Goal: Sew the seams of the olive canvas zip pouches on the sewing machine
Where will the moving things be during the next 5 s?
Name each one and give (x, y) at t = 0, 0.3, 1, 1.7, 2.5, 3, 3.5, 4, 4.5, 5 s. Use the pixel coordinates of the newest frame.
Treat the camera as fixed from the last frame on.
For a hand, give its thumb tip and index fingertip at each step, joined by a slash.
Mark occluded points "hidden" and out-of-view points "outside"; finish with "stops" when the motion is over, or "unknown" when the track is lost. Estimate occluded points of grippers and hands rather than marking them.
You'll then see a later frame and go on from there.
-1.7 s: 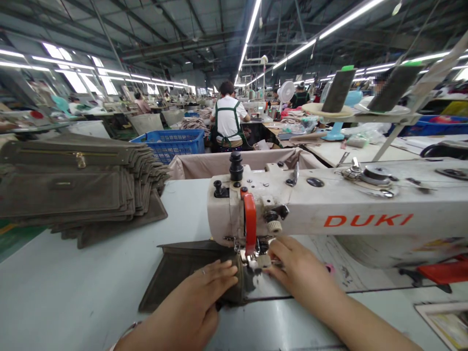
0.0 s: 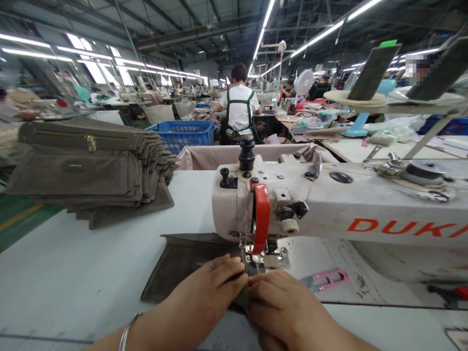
olive canvas zip pouch: (199, 270) (199, 263) (204, 256) (205, 258) (203, 258) (203, 257) (202, 257) (204, 241) (207, 228) (204, 228)
left hand: (228, 293)/(252, 281) (229, 286)/(251, 277) (233, 290)/(244, 292) (242, 290)/(250, 298) (240, 284)/(244, 291) (240, 283)/(245, 290) (236, 292)/(246, 298) (238, 274)/(246, 276) (238, 251)/(244, 257) (237, 248)/(241, 250)
right hand: (259, 315)/(247, 321) (257, 313)/(240, 313) (265, 307)/(246, 305) (272, 308)/(248, 302) (267, 313)/(247, 306) (268, 311)/(247, 303) (268, 309)/(242, 298) (266, 292)/(242, 275) (261, 280)/(243, 260) (260, 281)/(243, 261)

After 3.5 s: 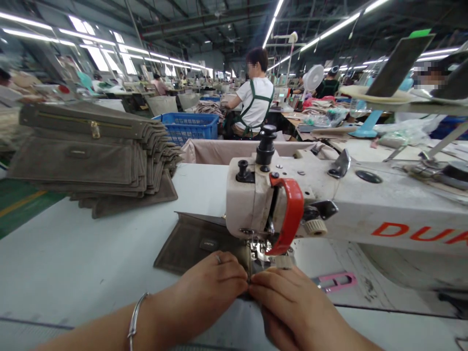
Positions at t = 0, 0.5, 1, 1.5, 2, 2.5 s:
olive canvas zip pouch: (207, 252) (209, 235) (212, 222) (209, 223) (201, 282) (200, 295)
left hand: (240, 289)/(251, 296) (243, 270)/(251, 273) (244, 247)/(249, 254) (241, 244)/(245, 247) (227, 264)/(248, 266) (230, 264)/(246, 271)
right hand: (273, 308)/(248, 296) (271, 291)/(247, 272) (266, 278)/(248, 257) (265, 279)/(249, 258) (269, 285)/(252, 270) (260, 289)/(245, 265)

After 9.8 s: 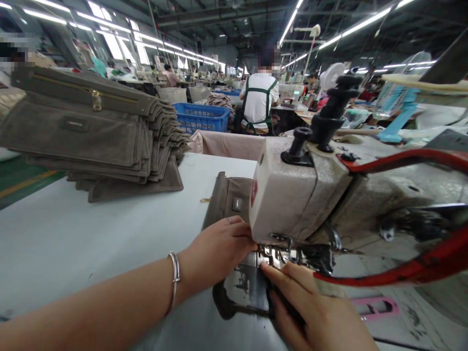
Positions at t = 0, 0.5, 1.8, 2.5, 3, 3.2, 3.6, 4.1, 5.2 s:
olive canvas zip pouch: (231, 213) (232, 212) (197, 284) (204, 296) (208, 299) (207, 297) (206, 293) (208, 270) (219, 244)
right hand: (283, 293)/(262, 268) (285, 302)/(267, 271) (286, 294)/(266, 287) (290, 301)/(262, 282) (290, 314)/(271, 312) (283, 318)/(265, 308) (280, 311)/(264, 299) (287, 300)/(260, 277) (283, 288)/(270, 286)

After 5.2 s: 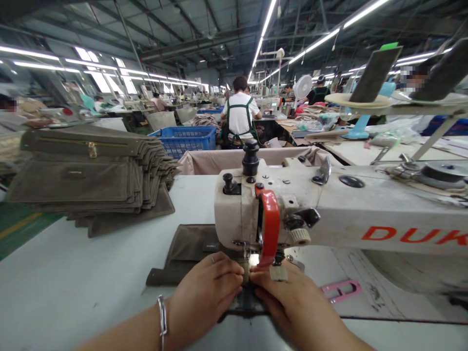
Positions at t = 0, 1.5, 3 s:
olive canvas zip pouch: (207, 257) (208, 257) (207, 247)
left hand: (243, 284)/(248, 286) (246, 280)/(252, 287) (242, 262)/(247, 268)
right hand: (264, 287)/(253, 287) (263, 287)/(249, 285) (264, 273)/(252, 271)

